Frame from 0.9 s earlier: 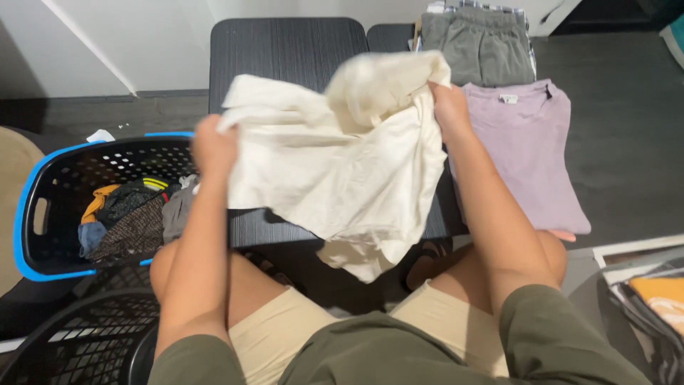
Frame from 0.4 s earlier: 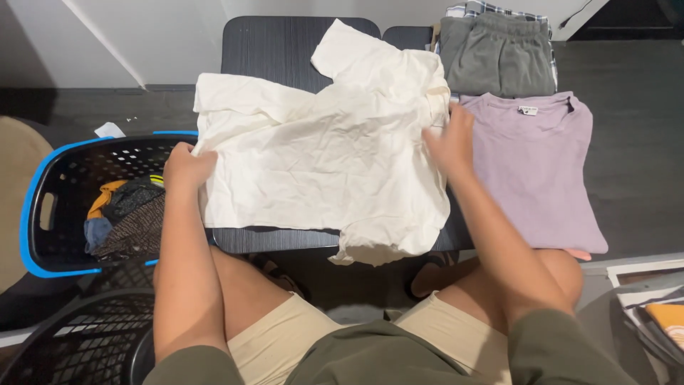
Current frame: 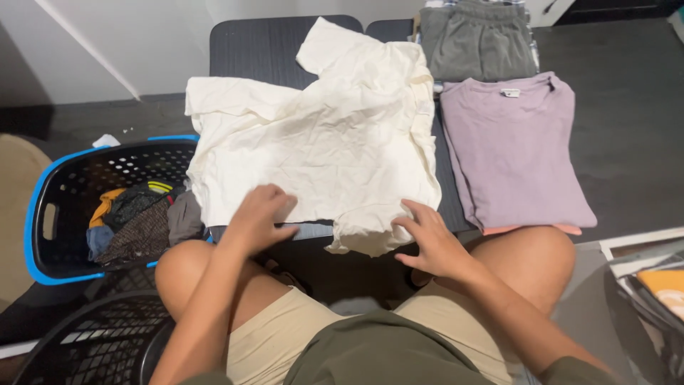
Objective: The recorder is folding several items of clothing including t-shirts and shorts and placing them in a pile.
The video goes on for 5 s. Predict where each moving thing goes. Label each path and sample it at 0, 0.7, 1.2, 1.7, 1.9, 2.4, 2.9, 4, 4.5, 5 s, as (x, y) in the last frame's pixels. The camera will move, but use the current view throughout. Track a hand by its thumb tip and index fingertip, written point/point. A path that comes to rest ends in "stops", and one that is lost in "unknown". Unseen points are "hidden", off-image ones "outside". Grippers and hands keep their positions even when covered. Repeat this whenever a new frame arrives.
white t-shirt: (321, 148) (322, 170) (331, 175) (330, 180) (332, 184) (328, 164) (330, 150) (330, 168) (345, 155) (340, 146)
left hand: (292, 220)/(291, 199) (307, 254)/(307, 242) (256, 254)/(269, 242) (245, 244)/(250, 236) (256, 259)/(259, 245) (211, 216)/(213, 210) (192, 208)/(203, 206) (211, 106)/(208, 102) (227, 34)/(223, 35) (241, 42)/(237, 40)
right hand: (399, 254)/(393, 220) (443, 224)/(435, 210) (419, 257)/(433, 256) (432, 247)/(424, 240) (450, 242)/(435, 229) (455, 187)/(452, 171) (464, 138)/(448, 121) (423, 74)/(432, 71) (408, 37)/(422, 23) (384, 34)/(395, 27)

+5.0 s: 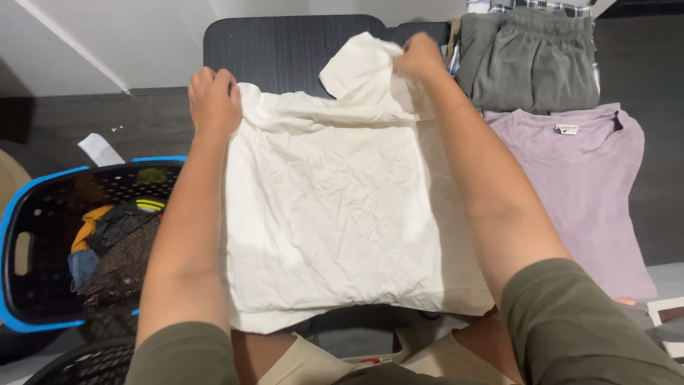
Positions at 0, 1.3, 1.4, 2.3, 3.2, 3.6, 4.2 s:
white t-shirt: (347, 192) (333, 206) (346, 209) (336, 242) (335, 268) (326, 240) (324, 221)
left hand: (237, 88)/(233, 86) (241, 346)/(245, 297) (229, 328)/(228, 296) (170, 358)/(181, 345) (176, 376)/(179, 374) (169, 296)/(172, 293) (171, 244)/(171, 237)
right hand: (399, 72)/(411, 64) (430, 326)/(446, 303) (440, 312)/(467, 294) (482, 338)/(467, 328) (553, 370)/(511, 336) (501, 274)/(483, 269) (471, 191)/(446, 192)

